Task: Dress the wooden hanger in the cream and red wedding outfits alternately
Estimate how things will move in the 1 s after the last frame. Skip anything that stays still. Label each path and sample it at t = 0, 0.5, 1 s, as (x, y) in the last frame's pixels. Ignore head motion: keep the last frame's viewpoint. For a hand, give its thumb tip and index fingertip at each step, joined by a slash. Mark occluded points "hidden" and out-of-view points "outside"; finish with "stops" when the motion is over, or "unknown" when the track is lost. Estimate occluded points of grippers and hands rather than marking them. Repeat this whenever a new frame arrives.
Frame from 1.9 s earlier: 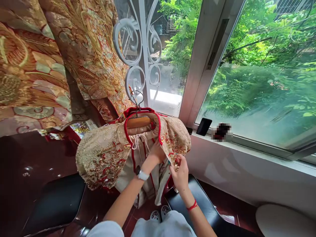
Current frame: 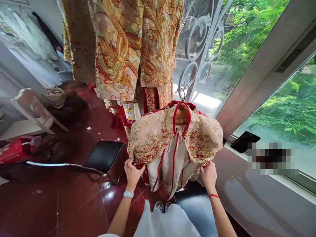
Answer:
cream embroidered jacket with red trim: (173, 138) (177, 148) (175, 144)
left hand: (140, 167)/(132, 161) (153, 179)/(155, 174) (167, 170)/(167, 162)
right hand: (201, 167)/(205, 163) (187, 181)/(186, 188) (174, 174)/(173, 177)

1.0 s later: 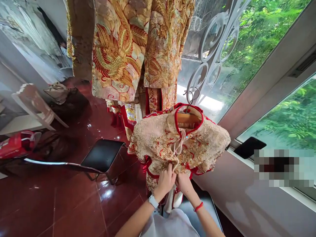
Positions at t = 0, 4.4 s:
left hand: (170, 174)/(170, 166) (167, 186)/(166, 188)
right hand: (177, 179)/(175, 182) (170, 185)/(170, 190)

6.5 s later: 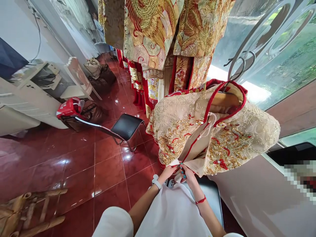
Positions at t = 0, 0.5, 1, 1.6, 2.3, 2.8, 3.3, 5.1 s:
cream embroidered jacket with red trim: (205, 133) (204, 134) (200, 134) (197, 133) (195, 132) (196, 133) (198, 132) (192, 134)
left hand: (180, 165)/(180, 168) (180, 164)/(179, 165) (178, 161)/(175, 164) (177, 159)/(174, 162) (177, 157)/(174, 159) (178, 157)/(173, 159) (155, 103)/(156, 101) (155, 144)/(152, 142)
right hand: (179, 163)/(181, 169) (181, 163)/(183, 169) (186, 159)/(187, 167) (199, 154)/(196, 166) (214, 132)/(207, 142) (236, 118)/(218, 128) (274, 127)/(269, 125) (249, 160)/(247, 159)

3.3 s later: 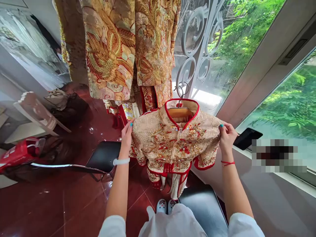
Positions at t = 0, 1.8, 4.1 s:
cream embroidered jacket with red trim: (175, 142) (173, 145) (168, 143)
left hand: (130, 127)/(132, 123) (139, 166)/(136, 165) (218, 124)/(211, 124)
right hand: (221, 124)/(219, 123) (220, 154)/(219, 153) (195, 166)/(194, 167)

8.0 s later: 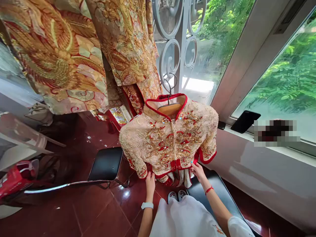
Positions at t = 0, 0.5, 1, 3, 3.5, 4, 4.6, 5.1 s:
cream embroidered jacket with red trim: (171, 140) (170, 139) (171, 137) (170, 139) (169, 139) (167, 133) (172, 136) (173, 142)
right hand: (189, 162)/(192, 164) (182, 167)/(181, 158) (216, 123)/(222, 112) (193, 160)/(193, 162) (191, 164)/(194, 160) (177, 165)/(174, 154) (197, 167)/(195, 157) (216, 115)/(212, 107)

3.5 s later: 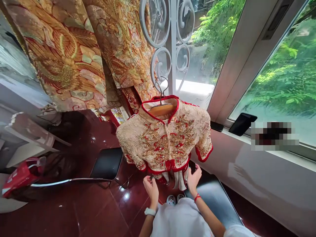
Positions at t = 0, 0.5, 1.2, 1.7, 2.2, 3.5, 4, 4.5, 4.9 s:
cream embroidered jacket with red trim: (166, 140) (164, 134) (168, 137) (168, 142) (169, 141) (169, 137) (168, 142) (168, 140) (169, 143)
left hand: (152, 175)/(151, 175) (160, 160)/(161, 152) (158, 167)/(159, 156) (117, 132)/(121, 125) (122, 135)/(123, 127) (163, 183)/(167, 169) (165, 126)/(165, 129) (167, 136)/(167, 136) (170, 141)/(173, 141)
right hand: (187, 165)/(191, 162) (173, 165)/(170, 155) (191, 168)/(190, 158) (208, 117)/(206, 109) unknown

